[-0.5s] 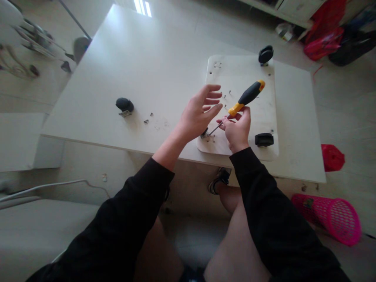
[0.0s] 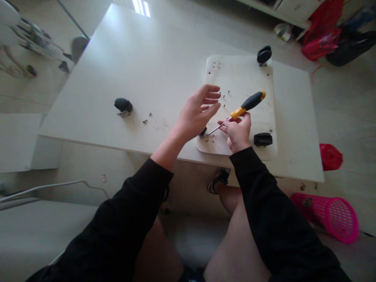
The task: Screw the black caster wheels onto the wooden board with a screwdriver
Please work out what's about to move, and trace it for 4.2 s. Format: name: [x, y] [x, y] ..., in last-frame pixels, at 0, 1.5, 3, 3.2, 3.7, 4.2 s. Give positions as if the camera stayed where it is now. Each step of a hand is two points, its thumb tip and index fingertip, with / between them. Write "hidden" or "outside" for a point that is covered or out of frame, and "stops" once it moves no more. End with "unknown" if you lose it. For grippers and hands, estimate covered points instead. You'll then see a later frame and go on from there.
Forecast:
yellow and black screwdriver: [243, 108] [245, 112] [225, 93] stops
left hand: [215, 104]/[222, 91] [216, 103]/[221, 93] [226, 106]/[232, 91] [226, 107]/[230, 89] [229, 104]/[235, 83] [231, 100]/[235, 78]
right hand: [225, 121]/[236, 113] [227, 121]/[238, 115] [208, 121]/[216, 108] [208, 123]/[214, 109] [208, 122]/[215, 103] [206, 120]/[217, 103]

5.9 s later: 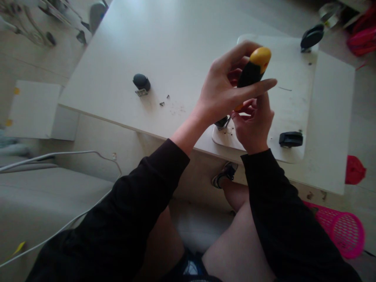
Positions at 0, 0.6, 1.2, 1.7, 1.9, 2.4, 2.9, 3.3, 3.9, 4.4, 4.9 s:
yellow and black screwdriver: [248, 78] [246, 82] [250, 82] [245, 76] [249, 81] [245, 78] [250, 78] [251, 81] [257, 72] [248, 73] [249, 81]
left hand: [268, 87]/[269, 94] [198, 93]/[203, 118] [252, 59]/[268, 52] [251, 59]/[257, 55] [254, 64]/[262, 65] [258, 60]/[249, 60] [257, 54]/[265, 55] [255, 57]/[267, 67] [259, 60]/[275, 55] [265, 60]/[272, 56] [262, 75]/[268, 69]
right hand: [228, 110]/[240, 91] [225, 111]/[238, 97] [227, 109]/[240, 96] [227, 111]/[239, 96] [228, 111]/[240, 98] [225, 111]/[241, 98] [230, 109]/[245, 97] [232, 108]/[246, 96] [232, 107]/[246, 95] [230, 110]/[241, 96] [232, 114]/[242, 97]

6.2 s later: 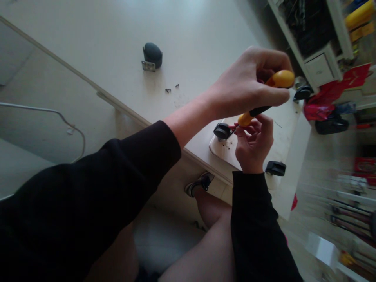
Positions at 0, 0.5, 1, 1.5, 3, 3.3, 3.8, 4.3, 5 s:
yellow and black screwdriver: [262, 102] [263, 103] [264, 108] [267, 108] [290, 110] [290, 115] [304, 114] [311, 117] [311, 117]
black caster wheel: [222, 131] [222, 131] [222, 131] [222, 131] [222, 131] [222, 131] [211, 120] [211, 121] [212, 124]
left hand: [282, 96]/[290, 94] [283, 98]/[290, 91] [300, 104]/[282, 108] [291, 98]/[287, 105] [278, 112]/[299, 91] [222, 109]/[233, 104] [206, 123]/[208, 124] [209, 122]/[207, 128] [208, 126]/[207, 133]
right hand: [237, 129]/[248, 114] [237, 129]/[248, 116] [232, 128]/[247, 120] [236, 127]/[248, 120] [250, 126]/[268, 121] [255, 125]/[274, 123] [271, 121]/[286, 121] [280, 124]/[293, 125] [281, 123]/[294, 123]

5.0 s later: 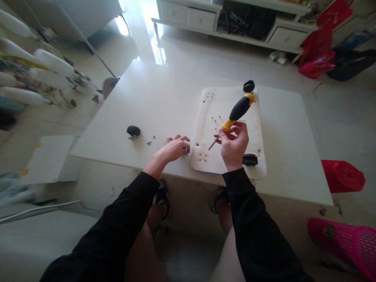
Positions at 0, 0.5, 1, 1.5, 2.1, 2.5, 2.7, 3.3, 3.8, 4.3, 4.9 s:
left hand: [185, 150]/[188, 155] [183, 156]/[186, 157] [183, 155]/[185, 155] [184, 155]/[187, 155] [185, 154]/[187, 154] [186, 149]/[188, 155] [184, 150]/[187, 155] [187, 150]/[187, 155] [186, 148]/[188, 151] [158, 134]/[160, 136] [185, 155]/[187, 148]

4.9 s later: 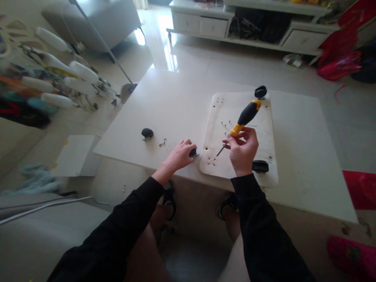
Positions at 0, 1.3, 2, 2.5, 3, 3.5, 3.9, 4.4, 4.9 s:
yellow and black screwdriver: [243, 121] [261, 261] [234, 260] [214, 257] [209, 259] [204, 253] [210, 248] [208, 244] [207, 242]
black caster wheel: [193, 152] [158, 130] stops
left hand: [194, 158]/[196, 151] [199, 234]/[200, 227] [216, 244]/[213, 241] [214, 244]/[212, 239] [210, 246]/[210, 235] [212, 246]/[207, 243] [213, 248]/[210, 242] [205, 240]/[204, 226] [202, 235]/[199, 224]
right hand: [228, 134]/[238, 130] [243, 265]/[246, 251] [223, 257]/[226, 251] [210, 254]/[206, 251] [208, 259]/[203, 251] [215, 240]/[216, 233] [203, 247]/[207, 237] [203, 244]/[206, 238] [203, 247]/[205, 239]

